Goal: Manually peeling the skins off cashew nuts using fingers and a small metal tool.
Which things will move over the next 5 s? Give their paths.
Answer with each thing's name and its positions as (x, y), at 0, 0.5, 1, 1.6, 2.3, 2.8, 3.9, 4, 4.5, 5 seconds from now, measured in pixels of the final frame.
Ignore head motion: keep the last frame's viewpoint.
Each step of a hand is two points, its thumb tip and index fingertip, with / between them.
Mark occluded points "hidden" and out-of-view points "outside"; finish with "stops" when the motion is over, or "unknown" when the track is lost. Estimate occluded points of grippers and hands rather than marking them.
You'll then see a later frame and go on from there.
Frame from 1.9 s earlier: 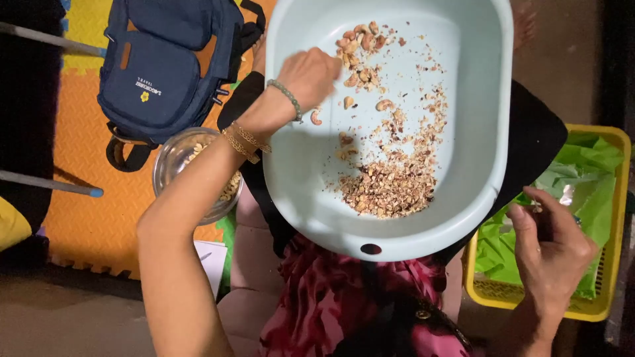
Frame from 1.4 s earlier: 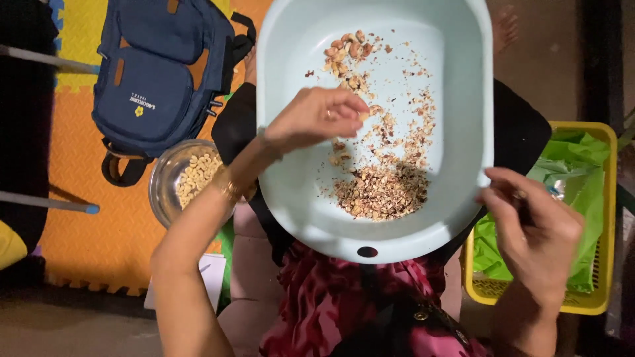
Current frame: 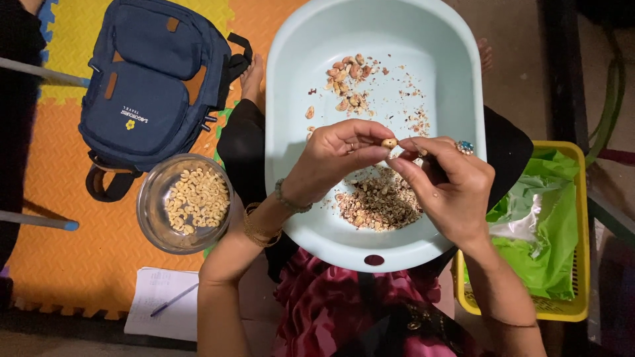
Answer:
small metal peeling knife with dark handle: (421, 161) (411, 158) (406, 154) (389, 161) (405, 165) (417, 164) (414, 166) (420, 162) (412, 162) (406, 162)
cashew nut: (389, 143) (386, 149) (380, 151) (379, 150) (398, 153) (399, 156) (397, 155) (395, 152) (390, 156) (392, 151)
left hand: (383, 153)/(392, 136) (382, 157)/(393, 140) (373, 162)/(381, 142) (368, 161)/(374, 143) (387, 168)/(391, 139) (387, 169)/(396, 135) (387, 163)/(399, 139) (383, 160)/(396, 136) (376, 158)/(391, 140) (380, 161)/(380, 131)
right hand: (394, 157)/(400, 142) (404, 154)/(395, 144) (411, 159)/(393, 140) (395, 165)/(380, 154) (410, 171)/(400, 158) (429, 170)/(414, 162) (420, 171)/(403, 168) (429, 167)/(409, 163) (422, 167)/(406, 157) (410, 166)/(402, 156)

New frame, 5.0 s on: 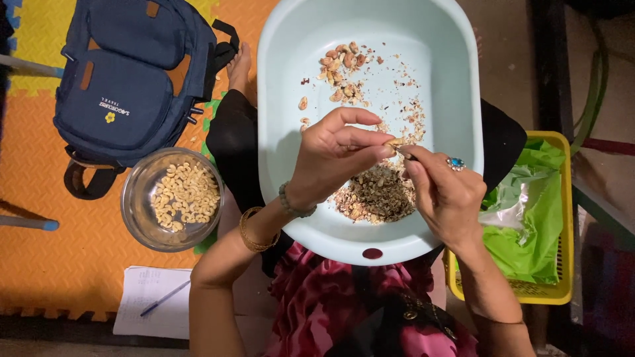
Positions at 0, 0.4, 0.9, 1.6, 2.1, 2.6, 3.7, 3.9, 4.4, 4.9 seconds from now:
small metal peeling knife with dark handle: (407, 155) (399, 151) (396, 149) (418, 168) (396, 150) (432, 173) (410, 137) (411, 142) (410, 135) (425, 145)
cashew nut: (394, 144) (387, 140) (384, 139) (378, 144) (382, 137) (381, 139) (388, 131) (386, 128) (388, 141) (398, 139)
left hand: (382, 155)/(380, 124) (379, 150)/(364, 125) (384, 146)/(360, 124) (370, 143)/(352, 127) (377, 141)/(357, 123) (381, 142)/(356, 129) (385, 138)/(379, 119) (382, 136)/(379, 117) (385, 152)/(377, 117) (390, 137)/(398, 132)
right hand: (411, 159)/(403, 149) (406, 157)/(398, 149) (400, 156)/(398, 148) (393, 149)/(392, 141) (399, 153)/(391, 149) (395, 149)/(394, 144) (419, 141)/(403, 134) (418, 145)/(404, 135) (412, 137)/(410, 132) (402, 138)/(405, 130)

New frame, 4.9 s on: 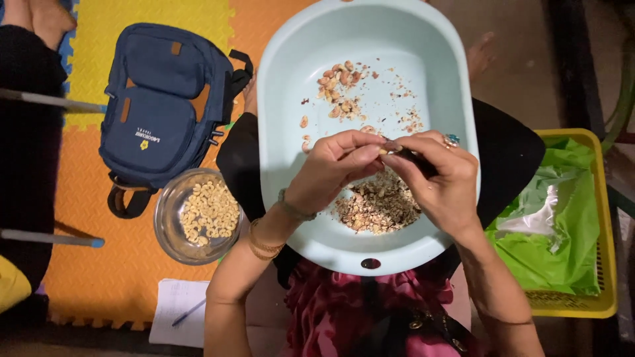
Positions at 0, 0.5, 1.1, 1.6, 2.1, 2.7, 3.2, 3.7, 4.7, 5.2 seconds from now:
small metal peeling knife with dark handle: (407, 156) (420, 143) (424, 133) (387, 148) (385, 142) (483, 158) (467, 167) (467, 171) (437, 153) (437, 155)
cashew nut: (383, 152) (390, 150) (375, 136) (374, 134) (384, 160) hidden hidden hidden hidden hidden
left hand: (376, 150)/(386, 144) (388, 150)/(389, 145) (367, 133)/(374, 127) (362, 135)/(373, 128) (375, 155)/(385, 156) (190, 198)/(193, 200) (312, 179)/(325, 171) (346, 144)/(349, 153) (369, 189)/(384, 177) (343, 216)/(367, 222)
right hand: (384, 151)/(387, 143) (399, 144)/(398, 140) (418, 138)/(404, 126) (394, 152)/(381, 135) (391, 146)/(379, 133) (519, 130)/(501, 115) (503, 135)/(489, 123) (500, 142)/(484, 124) (427, 155)/(419, 150) (428, 158)/(423, 148)

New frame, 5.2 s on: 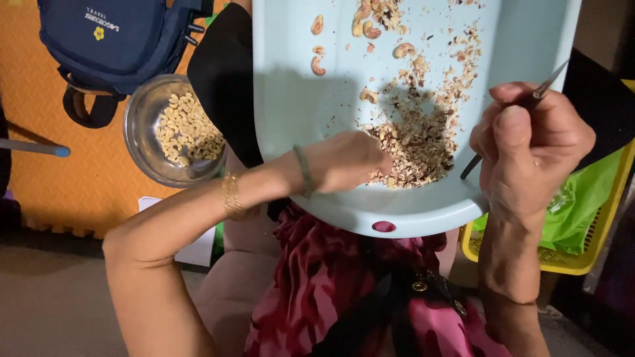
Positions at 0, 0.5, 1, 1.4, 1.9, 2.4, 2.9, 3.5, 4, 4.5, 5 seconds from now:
small metal peeling knife with dark handle: (521, 109) (525, 108) (539, 103) (553, 103) (555, 102) (552, 100) (552, 98) (553, 99) (552, 99) (549, 99) (538, 104)
left hand: (356, 165)/(382, 175) (355, 153)/(351, 167) (368, 92)/(376, 100) (400, 145)/(390, 138) (399, 114)/(383, 132) (398, 123)/(407, 131) (387, 111)/(374, 112) (370, 28)/(370, 25) (331, 56)/(326, 68) outside outside
right hand: (511, 113)/(495, 95) (513, 112)/(496, 96) (532, 102)/(513, 90) (547, 100)/(528, 90) (551, 99)/(528, 90) (547, 95)/(526, 88) (543, 95)/(522, 89) (543, 97)/(522, 91) (543, 98)/(523, 90) (539, 98)/(520, 92) (534, 96)/(519, 84)

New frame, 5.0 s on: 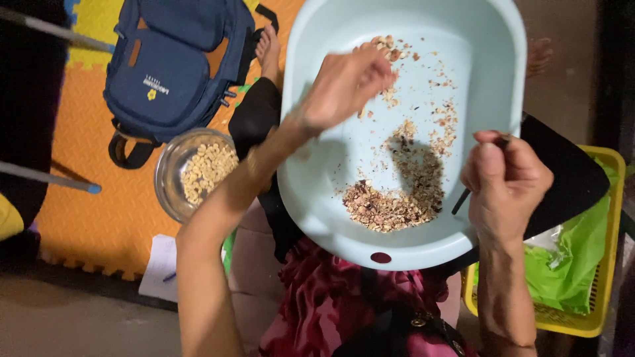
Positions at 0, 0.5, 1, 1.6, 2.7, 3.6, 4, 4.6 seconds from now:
small metal peeling knife with dark handle: (493, 154) (464, 137) (464, 152) (459, 157) (414, 160) (433, 173) (425, 167) (421, 159)
cashew nut: (391, 71) (432, 141) (433, 151) (422, 152) (396, 145) (390, 149) (392, 152) (394, 157)
left hand: (389, 74)/(388, 78) (422, 147)/(434, 138) (420, 166)/(435, 141) (416, 170)/(428, 139) (390, 158)/(407, 130) (382, 160)/(392, 132) (384, 161)/(396, 134) (387, 165)/(396, 146)
right hand: (488, 148)/(479, 140) (441, 143)/(444, 130) (436, 151)/(440, 142) (432, 156)/(434, 149) (414, 165)/(406, 150) (411, 160)/(402, 148) (412, 160)/(408, 146) (401, 156)/(403, 148)

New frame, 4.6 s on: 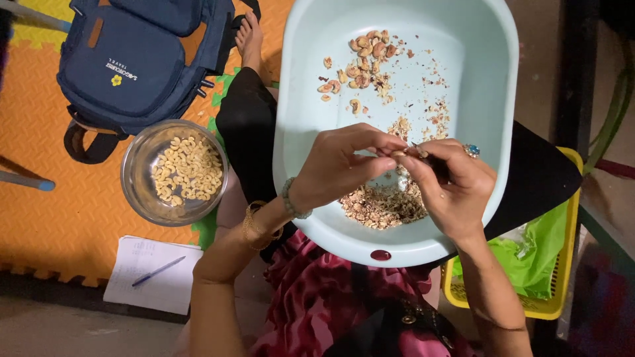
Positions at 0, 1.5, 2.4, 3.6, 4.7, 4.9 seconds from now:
small metal peeling knife with dark handle: (427, 157) (443, 149) (450, 161) (407, 153) (416, 143) (413, 151)
cashew nut: (399, 154) (405, 149) (418, 155) (398, 145) (405, 175) (390, 175)
left hand: (392, 163)/(401, 143) (388, 149)/(398, 128) (399, 171)/(407, 137) (389, 155)/(394, 140) (396, 181)/(403, 171) (380, 184)/(396, 161)
right hand: (406, 153)/(408, 145) (427, 145)/(419, 148) (431, 148)/(423, 149) (410, 157)/(399, 143) (423, 147)/(410, 138) (441, 142)/(426, 128)

